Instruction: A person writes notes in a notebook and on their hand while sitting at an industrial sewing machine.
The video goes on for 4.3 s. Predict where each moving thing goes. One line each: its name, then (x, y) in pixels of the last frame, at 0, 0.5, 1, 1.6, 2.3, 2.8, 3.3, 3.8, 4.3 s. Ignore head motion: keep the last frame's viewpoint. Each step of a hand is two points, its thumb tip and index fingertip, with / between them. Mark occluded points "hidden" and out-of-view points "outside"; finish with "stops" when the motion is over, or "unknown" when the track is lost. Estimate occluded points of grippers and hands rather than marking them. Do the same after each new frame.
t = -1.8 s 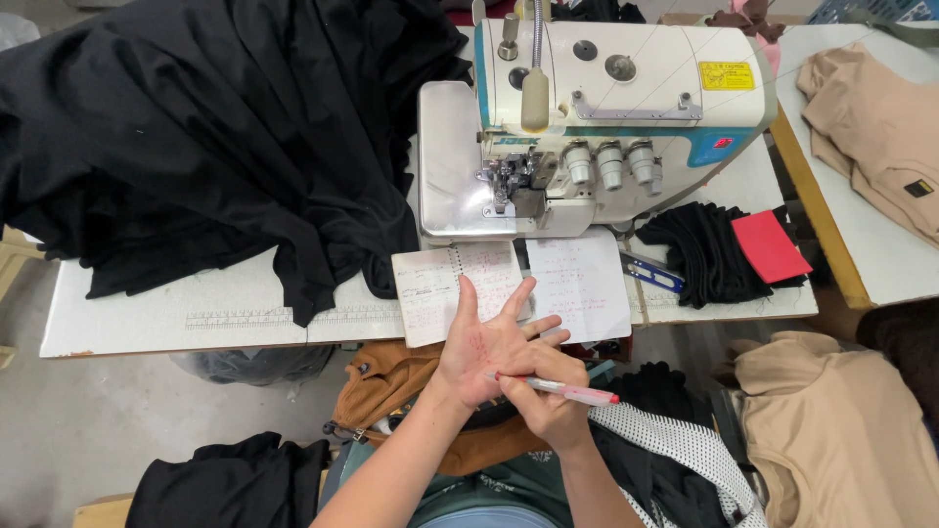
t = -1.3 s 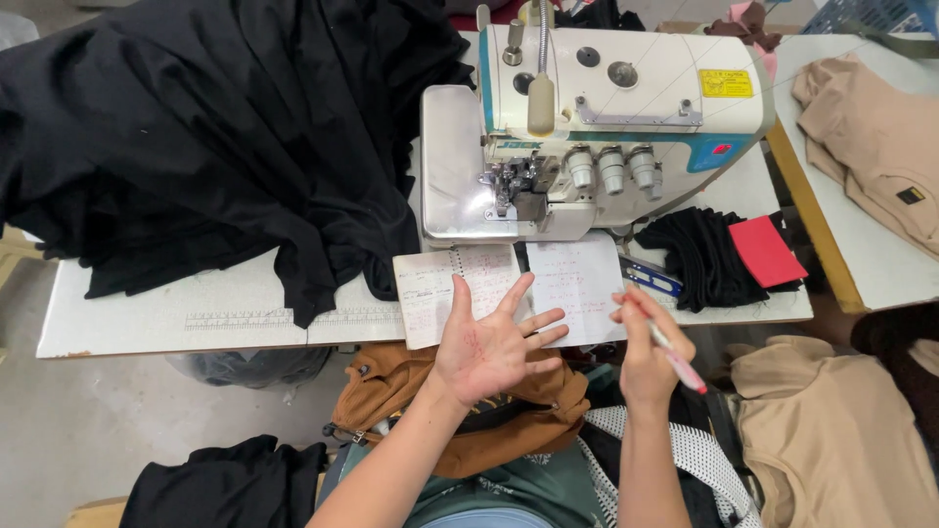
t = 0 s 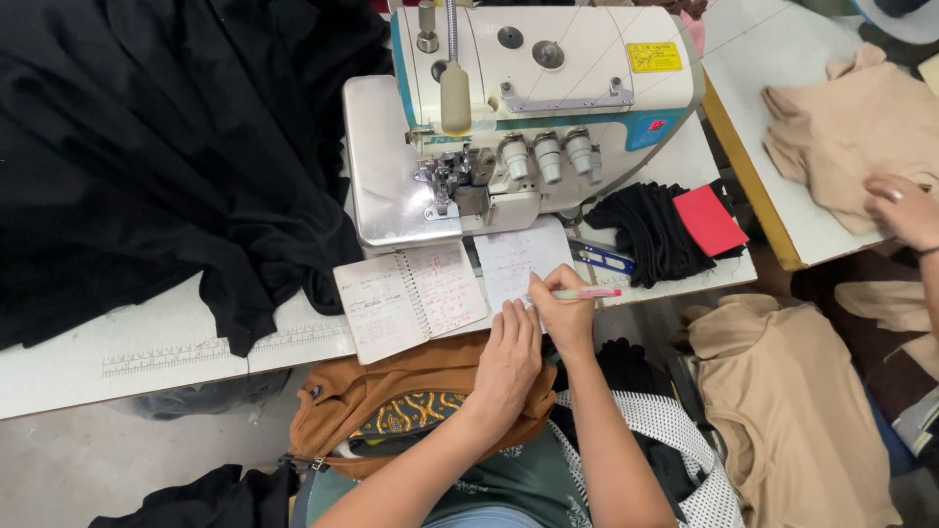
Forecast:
red and white pen: (580, 293) (600, 286) (616, 277) (598, 274) (591, 272) (592, 277) (591, 284) (582, 281) (574, 283)
left hand: (526, 340)/(533, 306) (526, 343)/(530, 309) (525, 346)/(532, 311) (523, 345)/(530, 311) (525, 345)/(530, 313) (518, 344)/(530, 311) (509, 349)/(524, 301) stops
right hand: (535, 277)/(548, 298) (557, 267)/(567, 284) (569, 258)/(579, 278) (552, 248)/(560, 266) (548, 250)/(553, 260) (550, 257)/(555, 261) (542, 262)/(553, 273) (543, 263)/(551, 281) (542, 261)/(549, 281)

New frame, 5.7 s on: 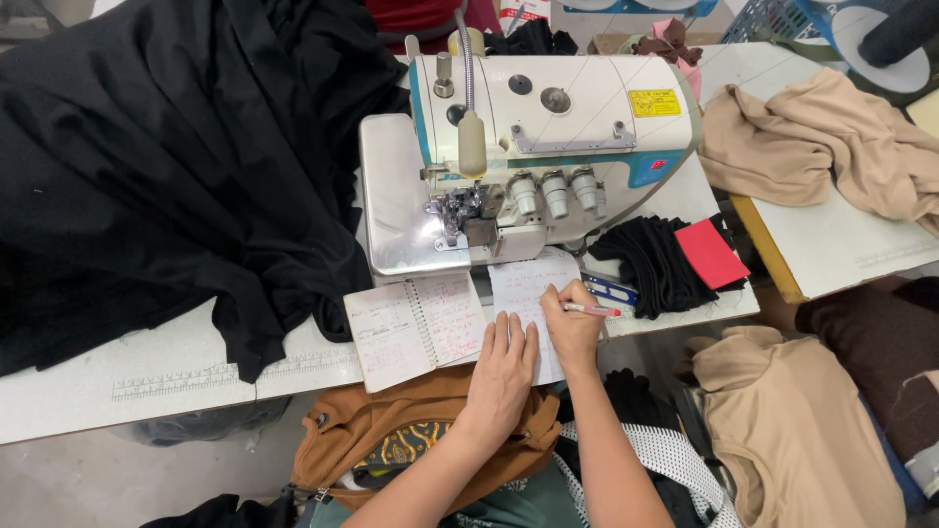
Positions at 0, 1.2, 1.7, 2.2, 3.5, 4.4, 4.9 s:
red and white pen: (585, 308) (591, 306) (594, 304) (593, 306) (604, 308) stops
left hand: (522, 356)/(532, 323) (510, 381)/(531, 329) (510, 383)/(531, 330) (510, 384)/(531, 330) (522, 375)/(535, 349) stops
right hand: (553, 289)/(563, 314) (557, 288)/(564, 306) (557, 291)/(565, 309) (558, 288)/(566, 306) (556, 294)/(560, 293) (559, 292)/(563, 289) (562, 297)/(568, 295)

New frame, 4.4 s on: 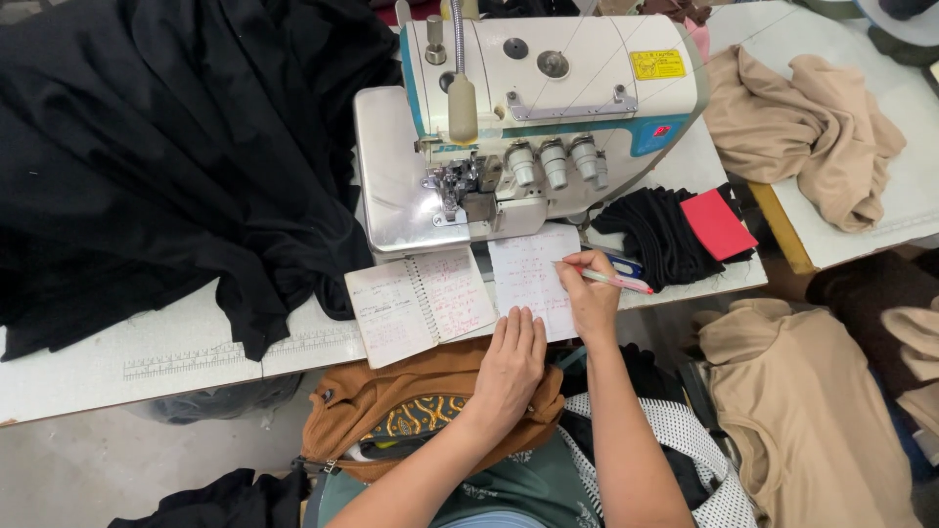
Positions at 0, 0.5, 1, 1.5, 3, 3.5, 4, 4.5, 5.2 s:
right hand: (562, 265)/(567, 262) (565, 270)/(572, 268) (571, 260)/(582, 271) (570, 265)/(578, 276) (559, 257)/(567, 274) (560, 259)/(566, 277) (573, 246)/(579, 265) (574, 254)/(579, 271) (570, 256)/(575, 272)

